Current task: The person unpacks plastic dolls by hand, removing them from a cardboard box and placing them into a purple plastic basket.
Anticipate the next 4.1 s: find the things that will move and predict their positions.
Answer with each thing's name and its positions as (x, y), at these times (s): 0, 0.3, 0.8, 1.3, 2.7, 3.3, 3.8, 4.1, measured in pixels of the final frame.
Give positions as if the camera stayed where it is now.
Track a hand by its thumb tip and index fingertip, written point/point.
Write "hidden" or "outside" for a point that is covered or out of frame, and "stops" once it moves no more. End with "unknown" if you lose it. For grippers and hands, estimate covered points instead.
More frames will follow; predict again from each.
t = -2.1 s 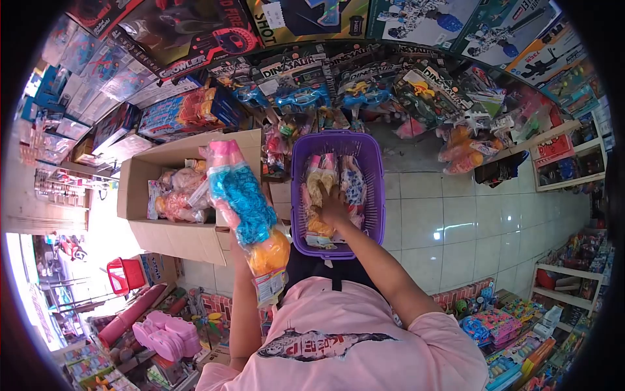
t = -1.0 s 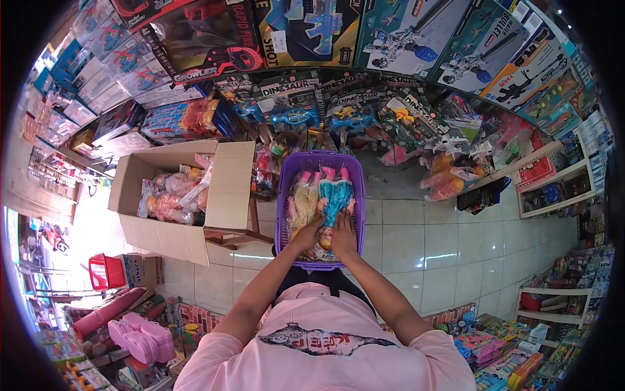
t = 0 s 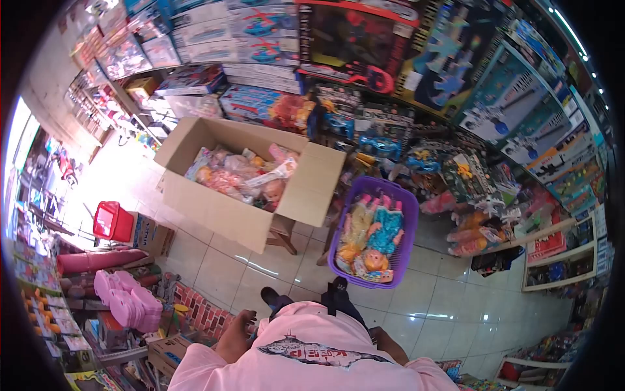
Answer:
yellow-haired doll in orange floral outfit: (226, 183) (226, 183) (226, 183) (226, 183) (219, 182) (197, 128) (156, 142) (159, 149)
left hand: (255, 311)/(257, 315) (237, 309)/(239, 311) (222, 314)/(224, 316) (196, 282)/(200, 286) (199, 177)/(203, 175) (158, 146)/(164, 143) (146, 149)/(155, 144) (148, 154)/(155, 150)
right hand: (363, 332)/(365, 335) (338, 300)/(340, 304) (289, 275)/(293, 278) (275, 258)/(281, 264) (221, 188)/(239, 180) (184, 139)/(199, 133) (183, 146)/(190, 145) (227, 174)/(246, 158)

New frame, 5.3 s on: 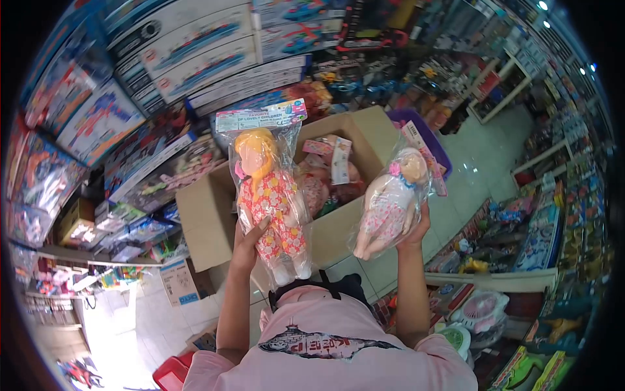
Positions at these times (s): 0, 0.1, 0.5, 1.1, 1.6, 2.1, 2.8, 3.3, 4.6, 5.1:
yellow-haired doll in orange floral outfit: (270, 203) (289, 202) (357, 214) (386, 198) (384, 144) (373, 140) (403, 144) (419, 142) stops
small doll in pale floral dress with blue collar: (391, 203) (406, 214) (443, 246) (467, 234) (455, 182) (413, 143) (401, 145) stops
left hand: (265, 222)/(260, 201) (289, 221)/(283, 198) (376, 227)/(366, 209) (412, 206)/(399, 192) (398, 144)/(386, 136) (384, 135)/(369, 132) (419, 144)/(402, 144) (422, 146)/(411, 143) (382, 251)/(377, 257) (387, 281)/(387, 283)
right hand: (424, 199)/(408, 184) (438, 212)/(421, 195) (469, 243)/(456, 232) (489, 236)/(474, 225) (464, 175)/(458, 174) (411, 145)/(417, 133) (404, 148)/(398, 130) (437, 132)/(435, 123) (428, 191)/(429, 190) (417, 206)/(418, 205)

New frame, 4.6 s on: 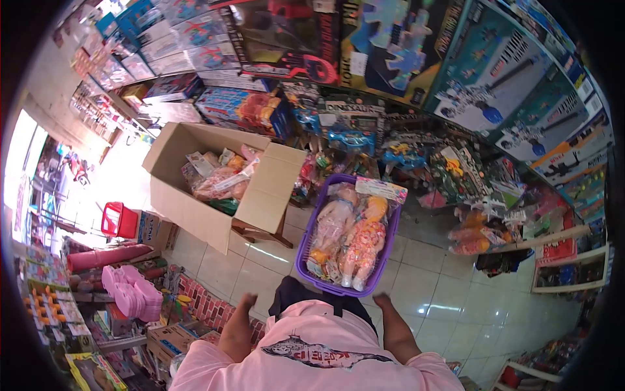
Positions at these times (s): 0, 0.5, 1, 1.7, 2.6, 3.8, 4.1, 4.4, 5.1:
doll in floral romper with red collar: (217, 183) (217, 183) (217, 183) (217, 183) (217, 183) (213, 178) (194, 144) (181, 114) (139, 147)
left hand: (260, 283)/(256, 284) (235, 302)/(239, 305) (222, 317)/(226, 320) (189, 268)/(193, 272) (145, 183)/(148, 183) (200, 177)/(210, 177) (178, 133)/(189, 136) (150, 135)/(169, 124) (134, 156)/(140, 155)
right hand: (371, 296)/(376, 296) (335, 292)/(341, 294) (285, 271)/(291, 272) (263, 254)/(270, 258) (291, 272)/(295, 273) (212, 184)/(222, 169) (200, 152)/(217, 141) (186, 98)/(197, 103) (220, 203)/(234, 195)

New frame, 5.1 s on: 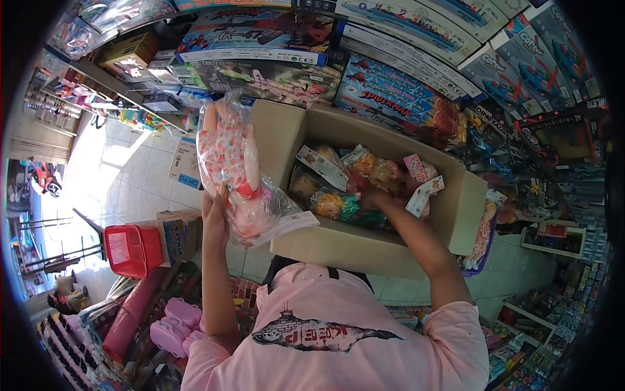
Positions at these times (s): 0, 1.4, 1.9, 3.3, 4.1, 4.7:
doll in floral romper with red collar: (232, 166) (376, 221) (445, 293) (481, 233) (476, 258) (494, 242)
orange-haired doll in green dress: (353, 208) (452, 297) (462, 335) (489, 258) (479, 229) (475, 233)
left hand: (220, 187)/(223, 177) (361, 254)/(365, 221) (435, 312)/(439, 288) (484, 245)/(476, 229) (482, 273)/(470, 263) (496, 252)/(490, 238)
right hand: (356, 217)/(365, 201) (457, 314)/(459, 298) (461, 350)/(467, 334) (497, 264)/(496, 258) (470, 252)/(482, 230) (503, 255)/(507, 238)

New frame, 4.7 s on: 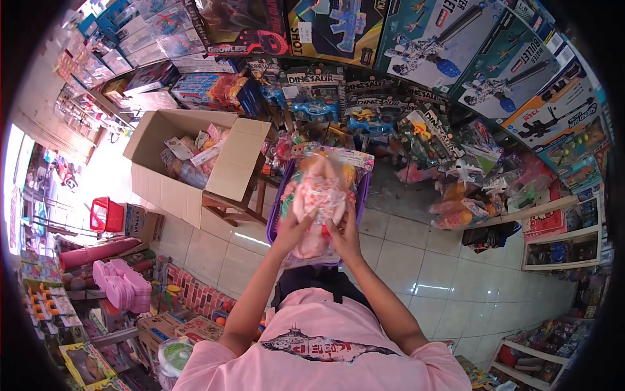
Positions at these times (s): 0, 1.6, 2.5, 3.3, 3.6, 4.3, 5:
doll in floral romper with red collar: (317, 203) (340, 194) stops
doll in floral romper with red collar: hidden hidden (203, 167) (203, 167) (203, 167) (198, 165) (146, 130)
left hand: (314, 214)/(304, 196) (266, 325)/(270, 329) (213, 301)/(218, 303) (144, 214)/(145, 214) (127, 162)/(123, 159) (192, 159)/(195, 152) (130, 134)/(136, 127)
right hand: (329, 220)/(346, 198) (360, 297)/(365, 300) (268, 252)/(274, 253) (246, 213)/(251, 214) (231, 213)/(236, 225) (199, 168)/(208, 151) (158, 127)/(169, 115)

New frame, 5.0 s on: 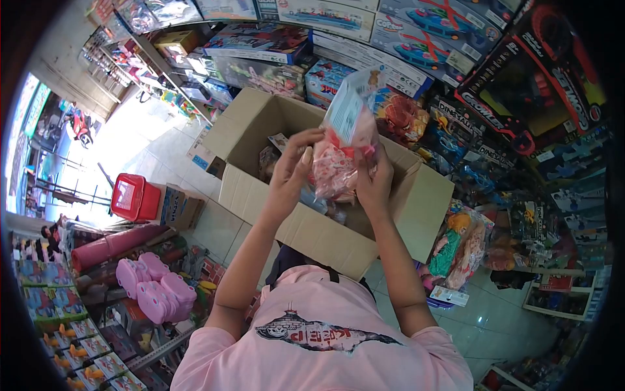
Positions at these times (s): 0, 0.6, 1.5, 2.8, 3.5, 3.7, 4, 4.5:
doll in floral romper with red collar: (342, 156) (222, 185) (208, 178) (264, 257) (340, 325) (376, 324) (420, 312) (432, 304)
blonde doll in light blue dress: (309, 198) (309, 198) (296, 192) (388, 226) (418, 314) (440, 321) (466, 314) (458, 266)
left hand: (315, 155)/(316, 141) (207, 174)/(213, 173) (196, 173)/(200, 172) (251, 259)/(245, 239) (330, 325)/(326, 303) (369, 323)/(366, 302) (418, 310)/(412, 290) (429, 304)/(418, 286)
right hand: (355, 155)/(367, 138) (272, 140)/(267, 146) (277, 172)/(279, 167) (459, 199)/(444, 191) (475, 306)/(466, 294) (491, 314)/(484, 304) (509, 299)/(500, 294) (497, 237)/(492, 233)

